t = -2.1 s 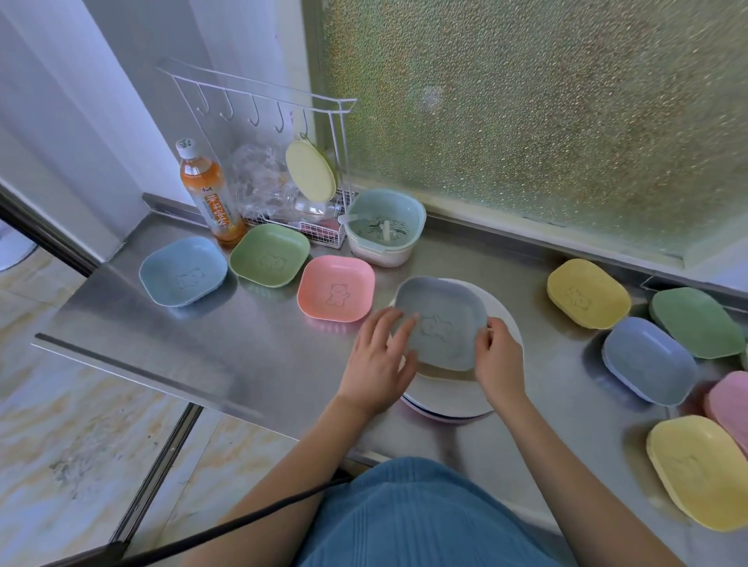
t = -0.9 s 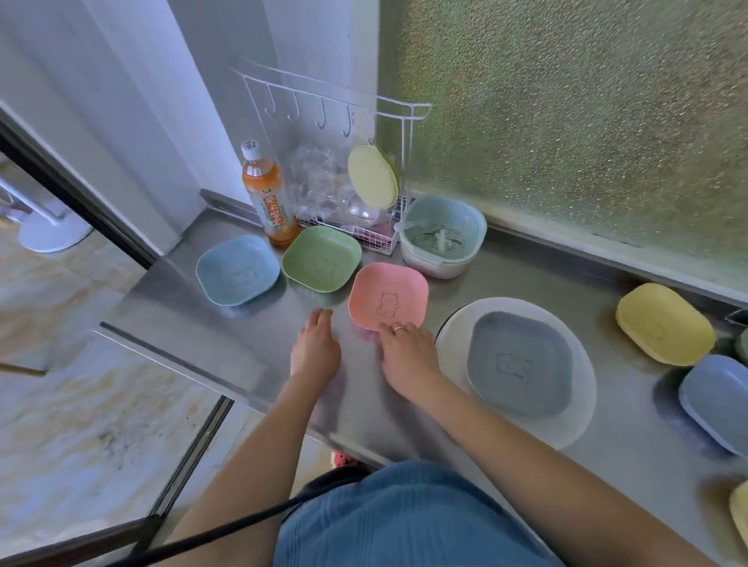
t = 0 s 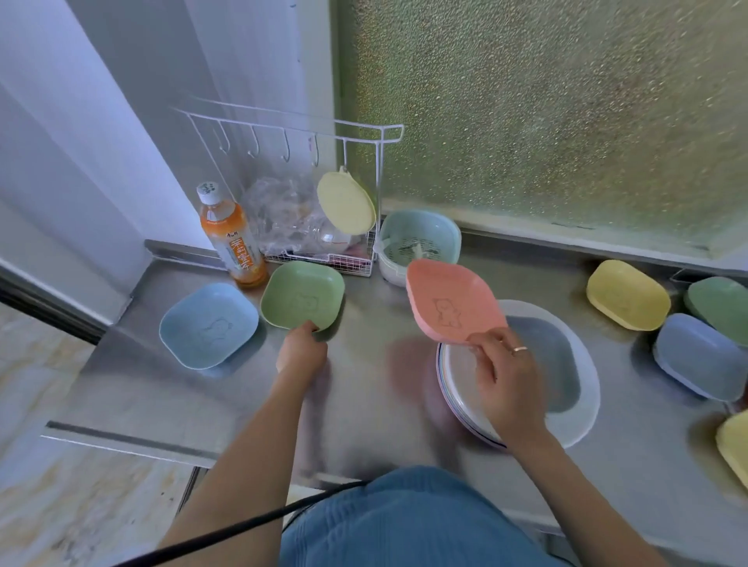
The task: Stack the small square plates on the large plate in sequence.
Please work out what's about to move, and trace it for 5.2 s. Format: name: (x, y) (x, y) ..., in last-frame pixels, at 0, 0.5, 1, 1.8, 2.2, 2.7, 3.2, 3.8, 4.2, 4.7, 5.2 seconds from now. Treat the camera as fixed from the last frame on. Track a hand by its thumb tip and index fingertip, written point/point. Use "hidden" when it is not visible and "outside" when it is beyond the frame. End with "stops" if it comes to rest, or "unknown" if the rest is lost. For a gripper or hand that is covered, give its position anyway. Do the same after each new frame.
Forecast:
pink square plate: (453, 303) (522, 353) (533, 363) (533, 363) (533, 363) hidden hidden hidden hidden hidden hidden
green square plate: (302, 296) (318, 309) (367, 322) (520, 350) (538, 358) (538, 368) (533, 373) stops
light blue square plate: (208, 325) (208, 325) (208, 325) (208, 325) (208, 325) (208, 325) (208, 325) (223, 334) (318, 327) (427, 305) (527, 344)
left hand: (315, 343)/(318, 337) (319, 345)/(315, 346) (344, 335)/(346, 343) (476, 360)/(466, 312) (491, 371)/(476, 309) (492, 367)/(482, 314) (433, 331)/(427, 303) (253, 366)/(252, 344) (323, 369)/(324, 365) (395, 308)/(382, 284) (490, 366)/(476, 315)
right hand: (480, 350)/(471, 345) (540, 412)/(530, 401) (470, 376)/(462, 343) (534, 399)/(525, 395) (538, 406)/(540, 407) (565, 383)/(571, 359) (538, 370)/(555, 340) (380, 380)/(369, 356) (355, 377)/(335, 352) (459, 351)/(454, 353) (555, 399)/(556, 399)

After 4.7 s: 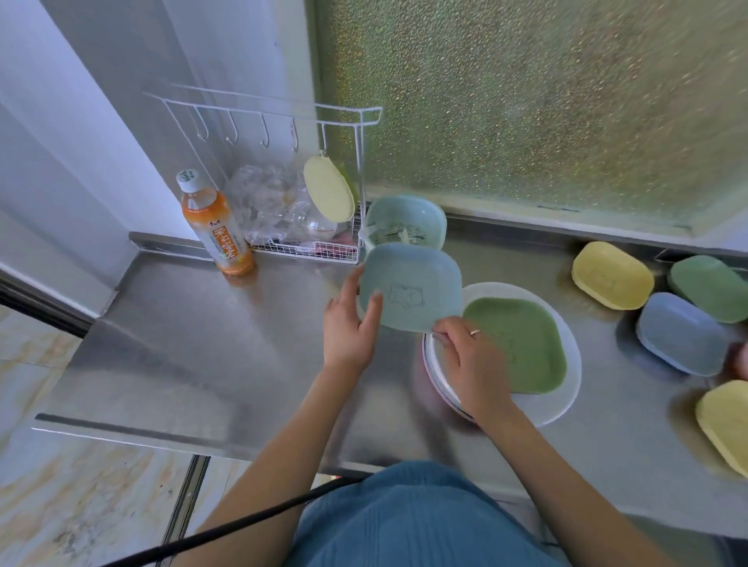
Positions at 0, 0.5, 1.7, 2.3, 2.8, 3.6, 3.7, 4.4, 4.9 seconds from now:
light blue square plate: (410, 288) (512, 323) (515, 344) (605, 343) (597, 345) (597, 345) hidden hidden hidden
gray square plate: (681, 334) (681, 334) (681, 334) (681, 334) (696, 333) (743, 333) (730, 347) outside outside
yellow square plate: (612, 276) (612, 276) (612, 276) (612, 276) (612, 276) (612, 276) (612, 276) (612, 276) (647, 281)
stack of large round plates: (503, 357) (503, 357) (516, 353) (614, 355) (629, 361) stops
left hand: (377, 290)/(366, 268) (473, 346)/(460, 297) (459, 334)/(445, 302) (549, 346)/(531, 313) (539, 350)/(527, 315) (540, 350)/(528, 316) (541, 350)/(529, 316) (571, 320)/(552, 302) (580, 329)/(589, 324)
right hand: (442, 332)/(438, 334) (537, 376)/(538, 376) (590, 367)/(592, 355) (693, 353)/(669, 339) (692, 372)/(675, 363) (701, 373)/(680, 365) (682, 384)/(661, 379) (699, 321)/(700, 291) (655, 311)/(654, 321)

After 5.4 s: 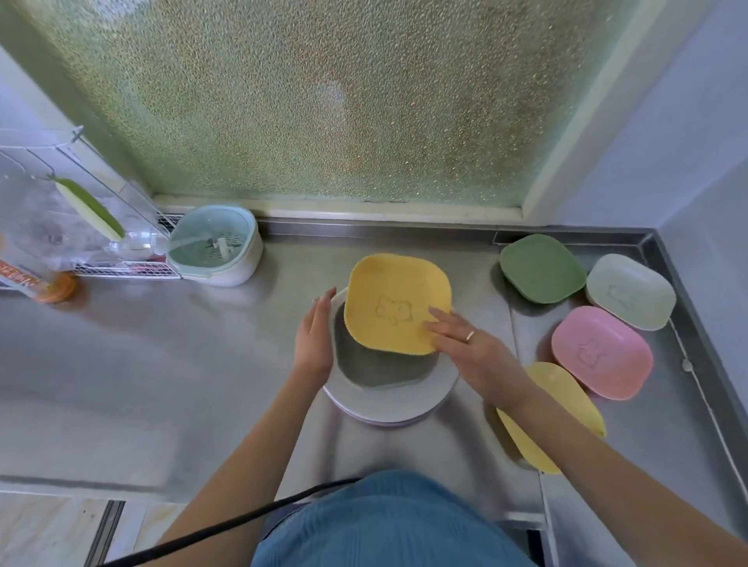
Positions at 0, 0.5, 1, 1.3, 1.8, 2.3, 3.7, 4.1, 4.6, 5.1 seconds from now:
yellow square plate: (397, 304) (387, 337) (382, 341) (382, 341) (382, 341) hidden hidden hidden hidden hidden
yellow square plate: (554, 414) (554, 414) (554, 414) (547, 412) (439, 301) (388, 338) stops
pink square plate: (602, 352) (602, 352) (602, 352) (602, 352) (602, 352) (602, 352) (602, 352) (573, 364) (475, 300) (380, 333)
left hand: (328, 295)/(339, 286) (339, 311)/(349, 292) (338, 316)/(344, 299) (336, 320)/(345, 301) (336, 322)/(345, 299) (339, 312)/(344, 295) (338, 310)/(347, 295) (336, 310)/(348, 302) (338, 309)/(348, 298) (322, 314)/(335, 330)
right hand: (443, 345)/(433, 341) (420, 332)/(427, 294) (469, 389)/(487, 362) (509, 431)/(500, 413) (439, 353)/(415, 340) (385, 384)/(368, 376) (496, 337)/(517, 312) (528, 382)/(532, 375) (450, 348)/(447, 332) (357, 382)/(346, 368)

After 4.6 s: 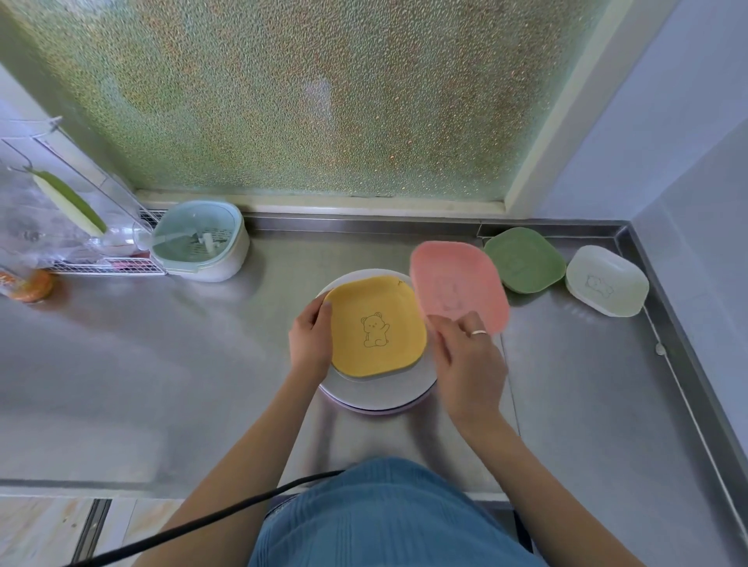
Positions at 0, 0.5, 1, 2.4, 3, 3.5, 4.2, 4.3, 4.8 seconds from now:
pink square plate: (459, 289) (367, 323) (370, 325) (403, 297) (403, 297) (403, 297) hidden hidden hidden
green square plate: (526, 260) (526, 260) (526, 260) (523, 250) (479, 222) (409, 286) stops
left hand: (326, 300)/(336, 289) (310, 305)/(324, 321) (322, 302)/(334, 306) (346, 277)/(344, 266) (349, 283)/(349, 267) (349, 267)/(356, 262) (358, 266)/(353, 258) (351, 267)/(349, 258) (344, 270)/(345, 264)
right hand: (436, 334)/(433, 319) (346, 369)/(336, 357) (397, 318)/(409, 293) (499, 291)/(513, 268) (494, 272)/(487, 268) (438, 322)/(431, 317) (499, 290)/(516, 273) (525, 287)/(549, 273) (559, 303)/(568, 294)

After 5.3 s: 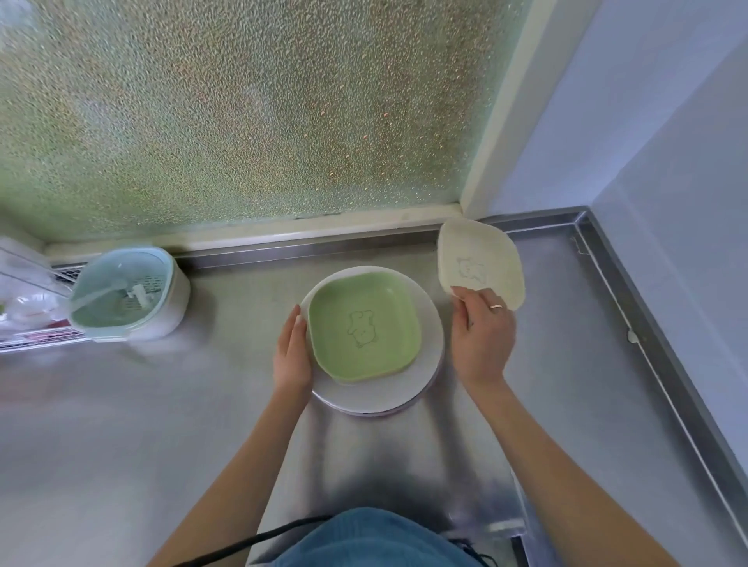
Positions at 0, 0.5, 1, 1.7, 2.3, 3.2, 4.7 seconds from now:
cream square plate: (480, 265) (362, 324) (361, 322) (367, 319) (374, 321) (245, 292) (227, 289)
stack of large round plates: (370, 341) (370, 341) (370, 341) (370, 341) (373, 341) (253, 313) (229, 318)
left hand: (298, 319)/(296, 305) (312, 325)/(317, 300) (311, 315)/(307, 290) (290, 329)/(277, 310) (307, 350)/(295, 324) (187, 317)/(182, 291) (167, 294)/(164, 281)
right hand: (463, 301)/(458, 289) (341, 376)/(335, 360) (384, 327)/(402, 288) (437, 323)/(453, 303) (441, 320)/(431, 306) (317, 288)/(314, 278) (285, 263)/(282, 264)

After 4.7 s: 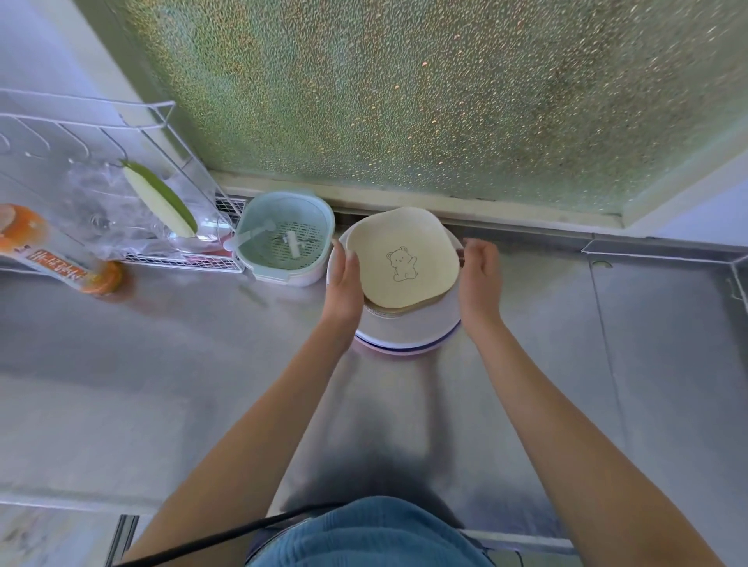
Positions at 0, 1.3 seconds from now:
left hand: (356, 252)/(341, 237) (361, 222)/(364, 210)
right hand: (469, 246)/(460, 245) (454, 232)/(438, 219)

